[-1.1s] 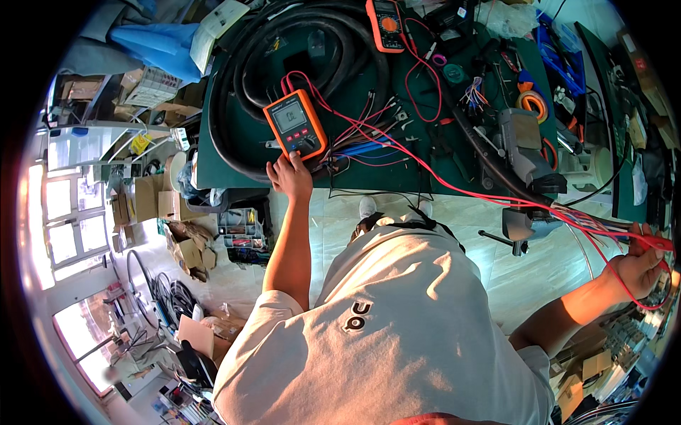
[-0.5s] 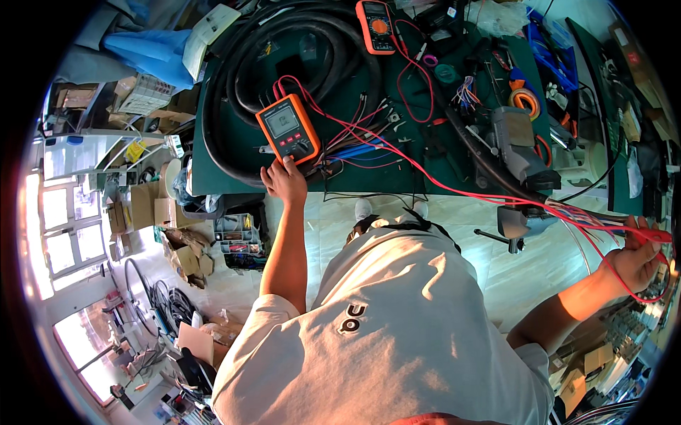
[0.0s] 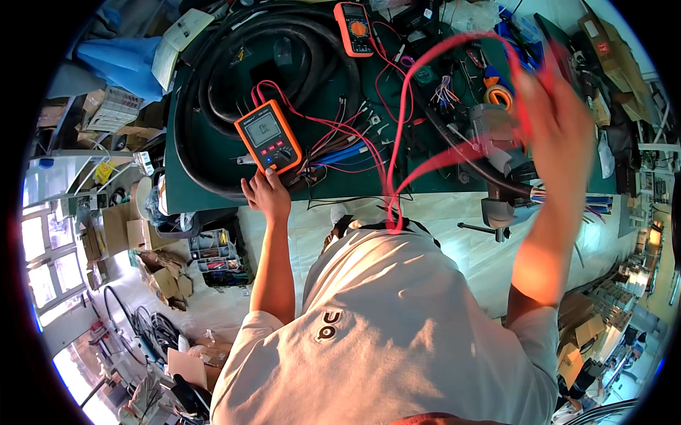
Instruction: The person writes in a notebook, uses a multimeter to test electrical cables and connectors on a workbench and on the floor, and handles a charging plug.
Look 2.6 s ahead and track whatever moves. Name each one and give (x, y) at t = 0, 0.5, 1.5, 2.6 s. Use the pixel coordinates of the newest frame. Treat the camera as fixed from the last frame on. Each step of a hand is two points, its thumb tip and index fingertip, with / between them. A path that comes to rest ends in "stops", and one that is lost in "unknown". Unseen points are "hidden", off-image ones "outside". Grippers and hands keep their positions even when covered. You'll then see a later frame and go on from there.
orange insulation tester with large display: (268, 138) (270, 137) (269, 142) (223, 138)
red test leads with probes: (442, 159) (365, 79) (305, 95) (305, 95)
left hand: (272, 169)/(262, 166) (285, 177)/(258, 163) (246, 137)/(266, 139) (202, 132)/(221, 133)
right hand: (527, 79)/(520, 87) outside (301, 172)/(304, 154) (334, 195)/(343, 185)

